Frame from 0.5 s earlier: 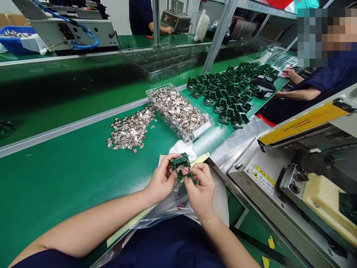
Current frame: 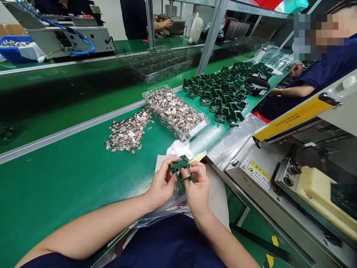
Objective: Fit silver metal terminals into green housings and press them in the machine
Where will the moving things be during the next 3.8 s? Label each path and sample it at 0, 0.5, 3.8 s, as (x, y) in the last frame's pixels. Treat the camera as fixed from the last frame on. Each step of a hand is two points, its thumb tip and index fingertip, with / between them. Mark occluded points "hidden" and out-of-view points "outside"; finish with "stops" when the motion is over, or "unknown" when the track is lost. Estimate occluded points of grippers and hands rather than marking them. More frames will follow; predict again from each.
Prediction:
green plastic housing: (182, 169) (312, 239) hidden
left hand: (179, 174)/(179, 160) (272, 211)/(285, 189) (33, 121)/(10, 117)
right hand: (183, 169)/(185, 174) (329, 266)/(348, 233) (195, 167)/(193, 162)

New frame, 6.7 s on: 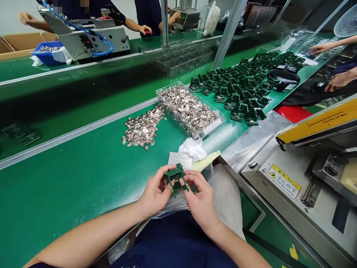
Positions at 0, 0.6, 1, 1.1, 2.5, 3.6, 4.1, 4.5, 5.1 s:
green plastic housing: (176, 179) (175, 179) (175, 183) (175, 183) (186, 162) (187, 162) (187, 161) (140, 155) (132, 168)
silver gridded sheet: (180, 162) (180, 162) (180, 162) (180, 162) (180, 182) (181, 183) (181, 182) (178, 174) (178, 174)
left hand: (176, 183)/(176, 168) (176, 183)/(174, 169) (173, 185)/(173, 171) (174, 185)/(173, 171) (191, 166)/(185, 154) (190, 165)/(186, 154) (191, 165)/(186, 154) (143, 162)/(135, 151) (148, 195)/(144, 189)
right hand: (184, 181)/(181, 182) (183, 183)/(180, 181) (178, 185)/(180, 186) (177, 185)/(180, 188) (184, 192)/(181, 199) (185, 193)/(182, 201) (184, 194)/(184, 203) (184, 193)/(183, 200) (185, 196)/(181, 196)

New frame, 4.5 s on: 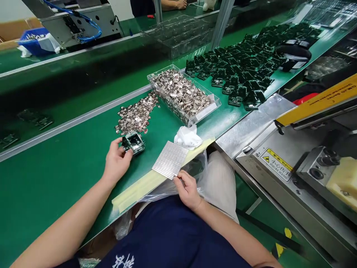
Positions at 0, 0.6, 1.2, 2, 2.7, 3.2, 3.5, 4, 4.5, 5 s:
green plastic housing: (133, 143) (124, 155) stops
left hand: (135, 149)/(128, 139) (140, 179)/(134, 174) (172, 180)/(179, 170) (175, 182)/(178, 169) (175, 188)/(178, 168) (182, 186)/(193, 182) (187, 188)/(194, 184) (195, 185)/(202, 185) (194, 191)/(201, 191) (196, 184)/(203, 182)
right hand: (176, 178)/(175, 184) (176, 180)/(173, 180) (175, 175)/(173, 181) (173, 175)/(177, 185) (174, 179)/(175, 190) (187, 184)/(185, 195) (192, 185)/(187, 197) (198, 185)/(188, 192) (195, 190)/(192, 202) (198, 182)/(193, 191)

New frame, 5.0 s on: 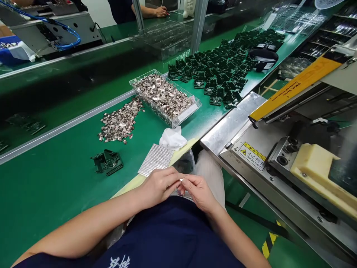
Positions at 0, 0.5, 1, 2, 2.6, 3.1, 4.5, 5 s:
small silver metal terminal: (181, 180) (178, 194) (176, 196) hidden (169, 194) (169, 194) hidden (40, 202)
left hand: (180, 183)/(186, 179) (174, 197)/(181, 196) (174, 199)/(176, 198) (169, 192)/(173, 191) (168, 191)/(170, 192) (167, 192)/(168, 194) (43, 198)/(50, 196) (110, 177)/(84, 156)
right hand: (182, 180)/(178, 190) (178, 190)/(177, 199) (174, 199)/(175, 204) (172, 191)/(171, 202) (172, 190)/(168, 198) (170, 191)/(166, 198) (159, 182)/(156, 182) (151, 209)/(151, 208)

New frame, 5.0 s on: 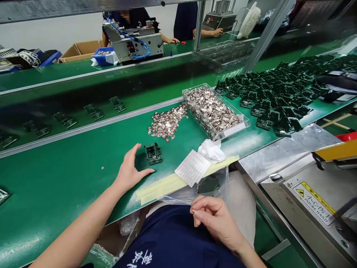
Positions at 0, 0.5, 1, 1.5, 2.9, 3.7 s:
green plastic housing: (153, 154) (166, 158) (233, 177) (230, 180) (228, 182) hidden
left hand: (152, 167)/(140, 144) (174, 168)/(163, 151) (234, 187)/(227, 169) (229, 190)/(223, 173) (226, 191)/(222, 175) outside
right hand: (195, 213)/(195, 211) (194, 232)/(191, 226) (245, 195)/(243, 195) (230, 181)/(227, 179) (234, 184)/(246, 177) unknown

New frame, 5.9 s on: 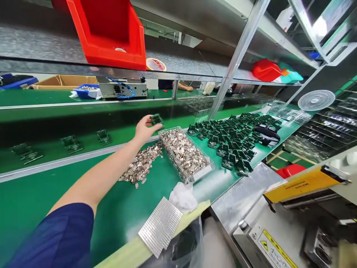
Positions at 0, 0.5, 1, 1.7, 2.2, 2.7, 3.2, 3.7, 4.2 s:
green plastic housing: (103, 137) (103, 137) (104, 136) (94, 218) (75, 199) (140, 194) (148, 217) (149, 223) (144, 229)
left hand: (161, 128)/(155, 119) (156, 125)/(148, 117) (113, 133)/(106, 130) (99, 237)/(93, 196) (90, 204)/(79, 197) (145, 209)/(137, 191) (147, 229)/(150, 206) (147, 227)/(150, 211) (146, 228)/(147, 214)

